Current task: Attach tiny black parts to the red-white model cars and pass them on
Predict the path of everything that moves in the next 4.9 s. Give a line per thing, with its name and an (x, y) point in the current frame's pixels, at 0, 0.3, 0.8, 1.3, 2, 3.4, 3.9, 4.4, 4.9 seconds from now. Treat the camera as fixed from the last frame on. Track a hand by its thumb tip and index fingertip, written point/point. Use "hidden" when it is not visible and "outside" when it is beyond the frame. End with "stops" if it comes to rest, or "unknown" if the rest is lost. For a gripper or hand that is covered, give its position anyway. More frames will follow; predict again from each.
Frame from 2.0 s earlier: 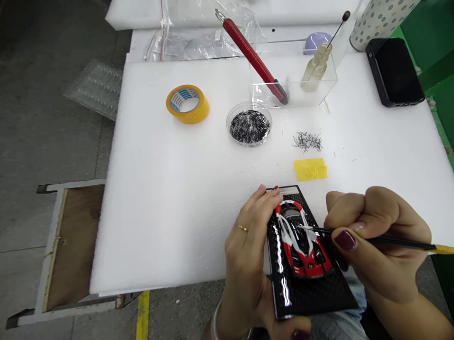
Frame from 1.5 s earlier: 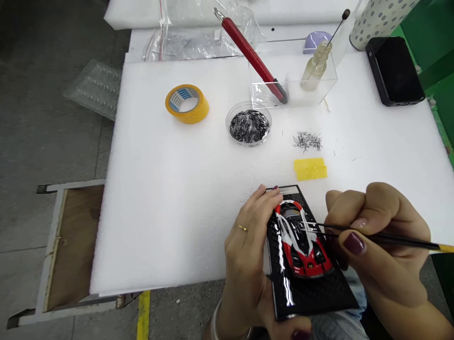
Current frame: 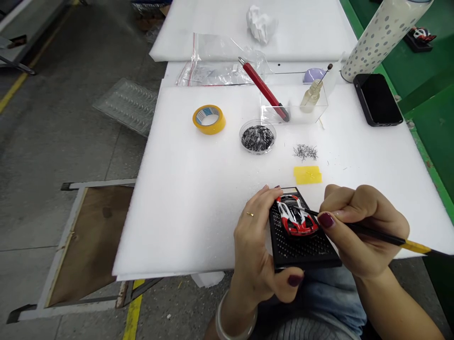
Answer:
black tweezers with yellow band: (379, 236) (391, 233) (407, 237) (402, 237) (385, 253) hidden outside (430, 90) (343, 110)
red-white model car on black base: (300, 226) (301, 224) (296, 214) (294, 210) (320, 219) outside stops
red-white model car on black base: (420, 40) (420, 40) (420, 40) (420, 40) (420, 40) outside (421, 116) (360, 166) (291, 224)
left hand: (303, 282)/(285, 193) (305, 282)/(283, 193) (302, 275)/(285, 192) (303, 270)/(285, 189) (341, 246)/(309, 211) unknown
right hand: (314, 217)/(339, 232) (327, 209)/(350, 222) (361, 207)/(369, 222) (362, 209)/(361, 223) (342, 240)/(368, 242) outside outside unknown

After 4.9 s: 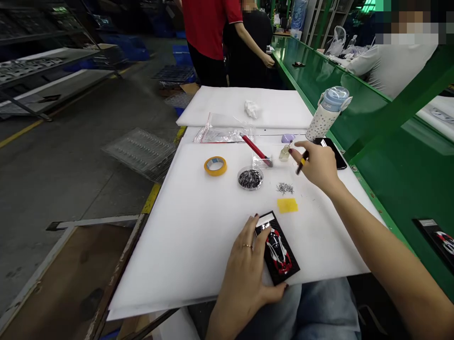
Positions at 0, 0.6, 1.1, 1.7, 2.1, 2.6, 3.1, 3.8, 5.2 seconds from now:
black tweezers with yellow band: (303, 161) (335, 232) (330, 236) (342, 225) (312, 149) (324, 178) (304, 170) (310, 171) (324, 211)
thin glue needle with dark knob: (290, 144) (302, 227) (301, 232) (302, 225) (293, 140) (290, 143) stops
left hand: (275, 277)/(270, 229) (279, 286)/(269, 229) (279, 284)/(269, 229) (277, 283)/(269, 229) (275, 278)/(270, 229) (275, 278)/(270, 230) (276, 278)/(269, 230) (281, 292)/(269, 230) (304, 266)/(282, 220)
right hand: (295, 152)/(295, 153) (309, 208)/(323, 222) (300, 217)/(318, 232) (312, 198)/(326, 214) (294, 131)/(302, 139) (299, 175)/(301, 173) (284, 181)/(295, 178) (287, 180)/(299, 180) (297, 216)/(308, 218)

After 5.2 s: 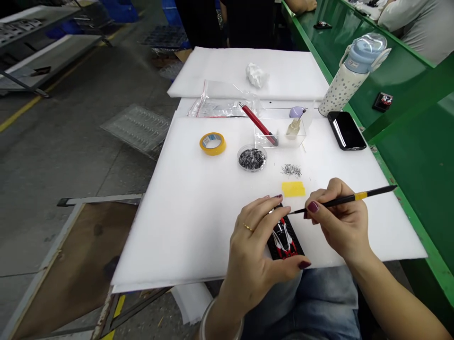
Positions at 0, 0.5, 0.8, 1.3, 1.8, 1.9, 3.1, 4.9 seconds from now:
black tweezers with yellow band: (344, 199) (349, 209) (358, 170) (374, 162) (381, 169) (360, 181) (336, 202) hidden
red-white model car on black base: (284, 236) (284, 236) (282, 233) (274, 224) (274, 224) (274, 224) (280, 235) (279, 225)
left hand: (314, 263)/(289, 208) (309, 263)/(285, 206) (290, 239)/(281, 213) (406, 318)/(343, 220) (365, 262)/(325, 225) (322, 246)/(307, 225) (285, 273)/(280, 212) (314, 286)/(271, 206)
right hand: (308, 204)/(321, 207) (310, 208)/(325, 213) (329, 167)/(339, 173) (355, 145)/(357, 159) (355, 157)/(362, 168) (334, 169)/(345, 179) (303, 190)/(319, 200) unknown

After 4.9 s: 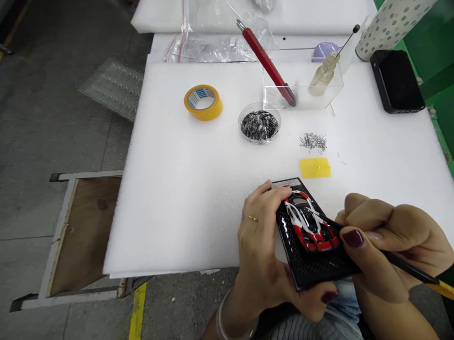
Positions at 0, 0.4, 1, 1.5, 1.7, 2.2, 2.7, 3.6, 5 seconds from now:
black tweezers with yellow band: hidden hidden (392, 259) (392, 259) (392, 259) (393, 260) (402, 251) (427, 229) (440, 226)
red-white model car on black base: (312, 230) (312, 229) (313, 228) (314, 228) (315, 228) (315, 229) (316, 229) (321, 240) (380, 237)
left hand: (362, 316)/(291, 193) (363, 319)/(292, 193) (361, 299)/(298, 193) (356, 303)/(296, 193) (355, 292)/(296, 192) (358, 312)/(297, 194) (346, 290)/(297, 193) (335, 294)/(299, 201) (341, 232)/(353, 219)

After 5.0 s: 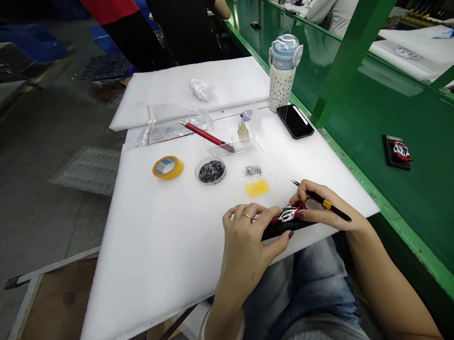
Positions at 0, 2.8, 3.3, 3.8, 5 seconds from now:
black tweezers with yellow band: (321, 200) outside outside (290, 226) (306, 215)
red-white model car on black base: (285, 220) (440, 199) (440, 199) (440, 199) hidden
red-white model car on black base: (398, 152) (438, 185) outside (262, 241) (248, 233)
thin glue needle with dark knob: (242, 120) (242, 120) (242, 120) (242, 120) (277, 218)
right hand: (295, 213)/(307, 203) (438, 193)/(448, 196) (425, 172)/(445, 173) (267, 206)/(268, 204) (278, 194)/(293, 207)

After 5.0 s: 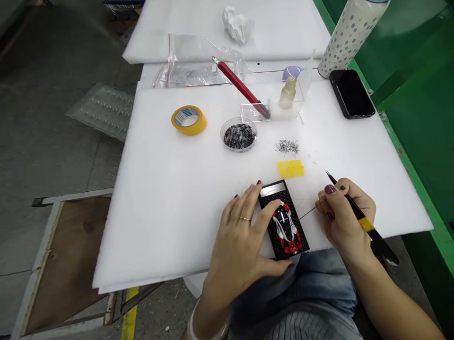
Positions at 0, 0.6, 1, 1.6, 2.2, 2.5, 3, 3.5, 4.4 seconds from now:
black tweezers with yellow band: (360, 217) (393, 97) (370, 81) (326, 118) (341, 143) (335, 170) (352, 178) (358, 186) (338, 165)
red-white model car on black base: (284, 221) (285, 223) (285, 223) (285, 233) (286, 230) stops
thin glue needle with dark knob: (312, 210) (324, 76) (299, 71) stops
left hand: (286, 257)/(277, 202) (284, 258)/(278, 204) (285, 251)/(280, 203) (287, 273)/(276, 203) (285, 261)/(281, 208) (289, 263)/(282, 208) (289, 265)/(280, 207) (302, 281)/(280, 207) (303, 276)/(280, 209)
right hand: (326, 183)/(338, 202) (364, 33)/(362, 79) (348, 16)/(319, 59) (296, 137)/(304, 138) (297, 157)/(307, 161) (294, 185)/(302, 188) (306, 176)/(318, 181) (309, 183)/(324, 194) (306, 176)/(326, 172)

